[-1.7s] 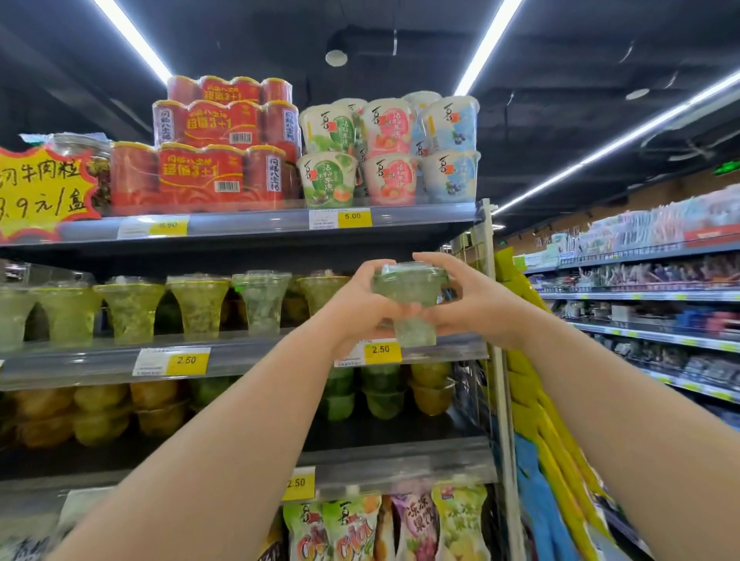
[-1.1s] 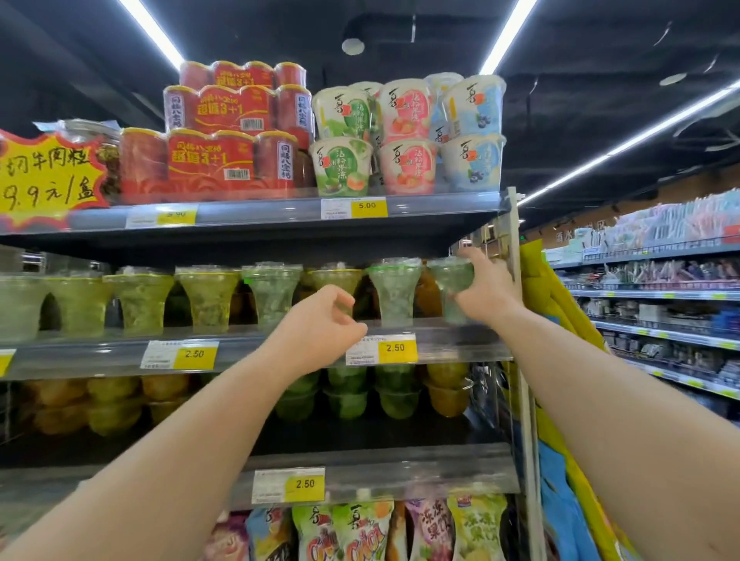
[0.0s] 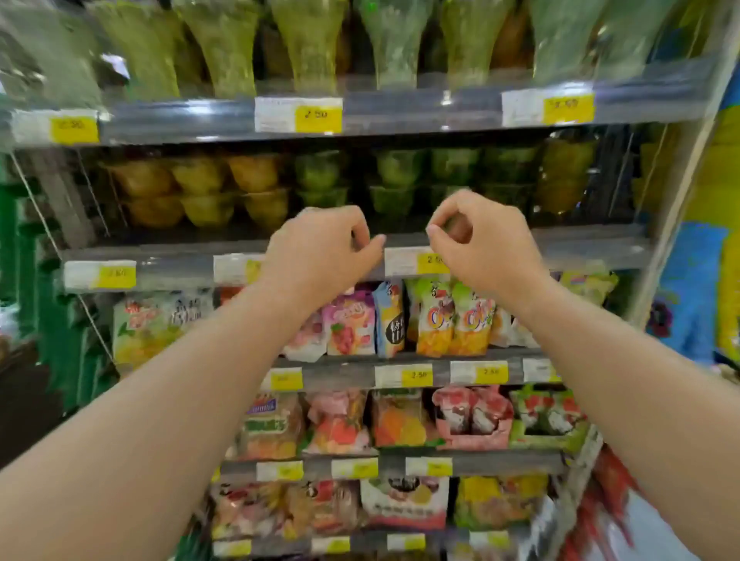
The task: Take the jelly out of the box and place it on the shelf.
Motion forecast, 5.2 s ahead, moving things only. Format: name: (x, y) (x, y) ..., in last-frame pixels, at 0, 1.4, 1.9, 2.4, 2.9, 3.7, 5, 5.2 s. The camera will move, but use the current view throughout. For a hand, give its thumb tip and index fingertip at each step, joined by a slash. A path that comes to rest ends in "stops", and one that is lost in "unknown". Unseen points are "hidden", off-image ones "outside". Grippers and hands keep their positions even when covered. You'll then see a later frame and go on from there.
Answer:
yellow fruit jelly cup: hidden outside outside outside outside (103, 336) (99, 209) (91, 210)
yellow fruit jelly cup: hidden outside outside outside outside (197, 331) (159, 204) (156, 208)
left hand: (387, 230)/(366, 241) outside outside outside outside (136, 366)/(106, 337) (114, 225)/(95, 198) (105, 225)/(79, 189)
right hand: (428, 225)/(431, 228) outside outside outside outside (179, 362)/(178, 317) (141, 217)/(159, 195) (134, 217)/(155, 192)

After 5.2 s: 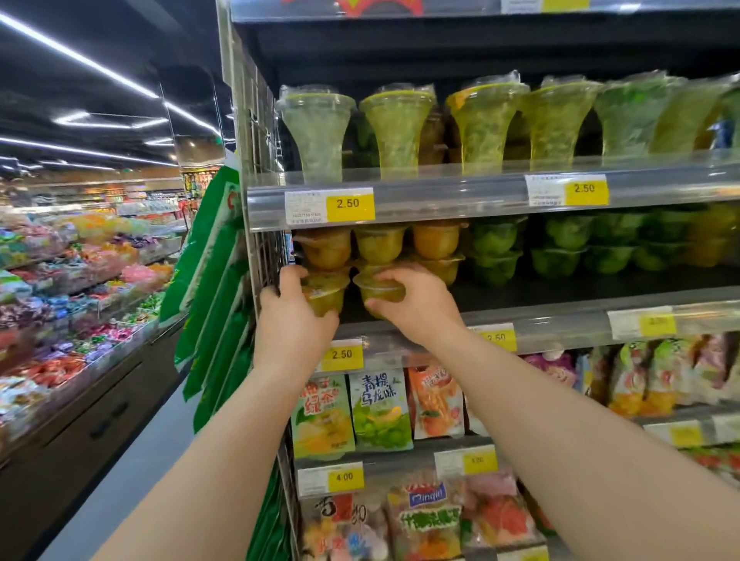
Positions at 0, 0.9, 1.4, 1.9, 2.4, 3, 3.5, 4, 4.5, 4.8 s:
yellow fruit jelly cup: outside outside outside outside outside outside (539, 534) (492, 271) (455, 285) (460, 286)
yellow fruit jelly cup: outside outside outside outside outside outside (466, 546) (405, 352) (429, 334) (479, 327)
left hand: (334, 306)/(305, 270) (483, 556)/(468, 547) outside outside outside outside (459, 544)/(445, 518) (395, 336)/(397, 350) (421, 318)/(422, 333) (467, 308)/(467, 325)
right hand: (366, 296)/(373, 270) outside outside outside outside outside (542, 528)/(535, 506) (498, 256)/(490, 253) (458, 265)/(459, 271) (523, 255)/(508, 289)

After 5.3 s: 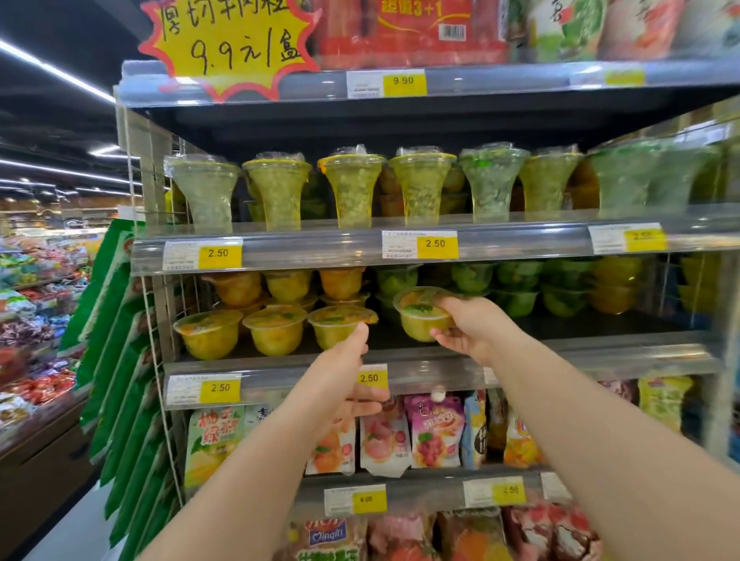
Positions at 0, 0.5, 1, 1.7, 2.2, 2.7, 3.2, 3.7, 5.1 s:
yellow fruit jelly cup: (425, 312) (402, 321) stops
yellow fruit jelly cup: outside outside outside outside outside outside outside (498, 427) hidden
orange fruit jelly cup: outside outside outside outside outside outside outside (453, 436) (527, 308)
left hand: (366, 321)/(370, 339) (337, 375)/(348, 391) outside outside outside outside outside (492, 489)/(444, 384) (546, 312)/(476, 262)
right hand: (430, 298)/(429, 305) (433, 300)/(440, 308) outside outside outside outside outside (502, 466)/(472, 401) (510, 330)/(501, 286)

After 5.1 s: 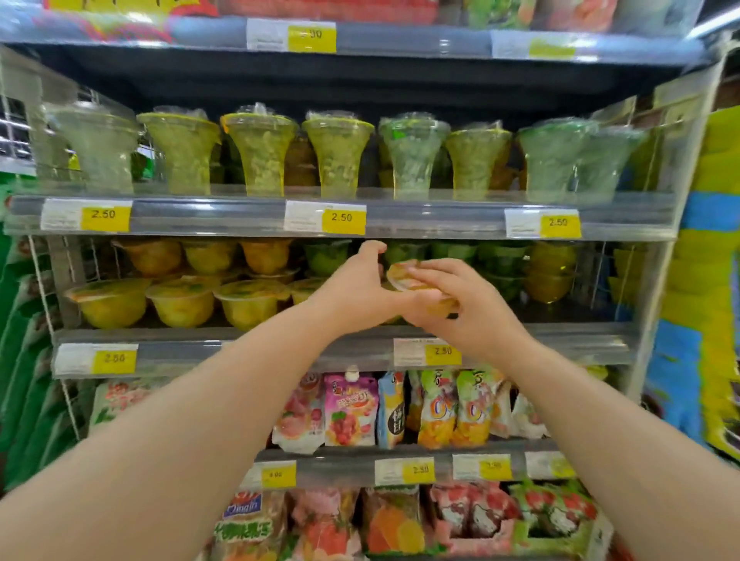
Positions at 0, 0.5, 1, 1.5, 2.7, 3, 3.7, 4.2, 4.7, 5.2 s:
orange fruit jelly cup: (421, 289) (443, 294) hidden hidden hidden hidden (446, 297) stops
orange fruit jelly cup: outside outside outside outside outside outside (495, 338) (511, 295) (506, 302) (506, 302)
yellow fruit jelly cup: outside outside outside outside outside outside (412, 352) (499, 322) (524, 311) (579, 290)
left hand: (438, 294)/(387, 240) (370, 322)/(357, 295) (302, 554)/(291, 540) outside outside outside (442, 387)/(415, 334) (535, 338)/(488, 291) (559, 324)/(507, 273) (597, 309)/(540, 256)
right hand: (407, 311)/(406, 266) (427, 309)/(441, 266) outside outside outside outside (511, 330)/(508, 323) (525, 278)/(520, 281) (552, 260)/(532, 279) (604, 272)/(590, 266)

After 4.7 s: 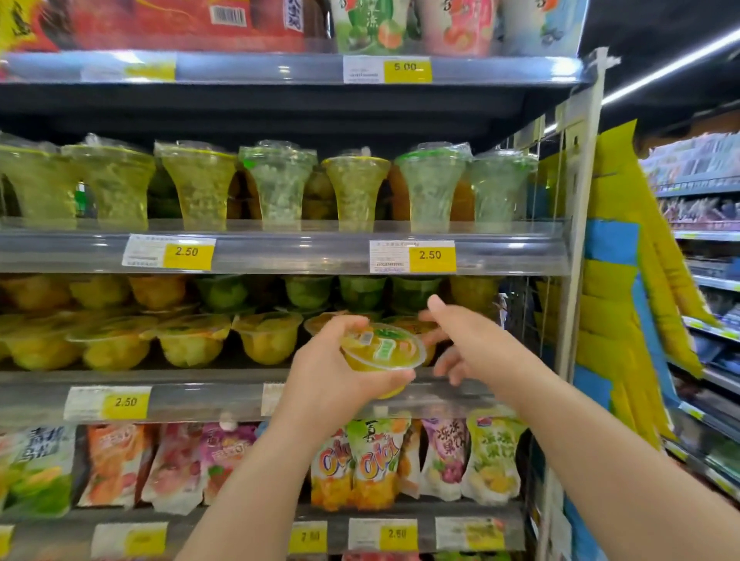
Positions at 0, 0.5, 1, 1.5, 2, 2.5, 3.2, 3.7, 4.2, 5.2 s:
yellow fruit jelly cup: (383, 356) (481, 328) (485, 338) (437, 391) hidden hidden hidden hidden hidden hidden
left hand: (414, 373)/(372, 311) (461, 355)/(408, 292) (419, 359)/(397, 322) (300, 482)/(293, 506) outside outside outside outside outside outside
right hand: (426, 296)/(418, 316) (501, 308)/(493, 300) (500, 301)/(510, 304) (316, 514)/(308, 514) outside outside outside outside outside outside

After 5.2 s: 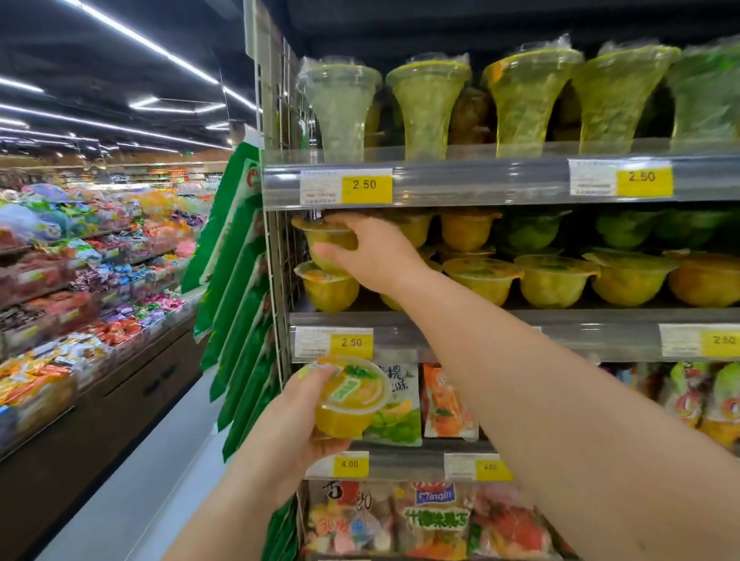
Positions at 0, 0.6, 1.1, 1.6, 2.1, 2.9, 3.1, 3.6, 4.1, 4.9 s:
yellow fruit jelly cup: (346, 396) (441, 305) (411, 240) (414, 243) hidden hidden hidden hidden hidden (452, 253)
yellow fruit jelly cup: outside outside outside outside outside outside outside outside outside (565, 435)
orange fruit jelly cup: outside outside outside outside outside outside outside outside outside (643, 419)
left hand: (337, 362)/(350, 367) (381, 258)/(417, 278) (310, 295)/(347, 318) (319, 315)/(350, 332) (390, 444)/(408, 450) outside outside outside outside (553, 421)/(537, 409)
right hand: (313, 244)/(325, 215) (404, 338)/(391, 270) (387, 253)/(395, 212) (394, 261)/(412, 198) (453, 419)/(455, 400) outside outside outside outside (670, 399)/(670, 369)

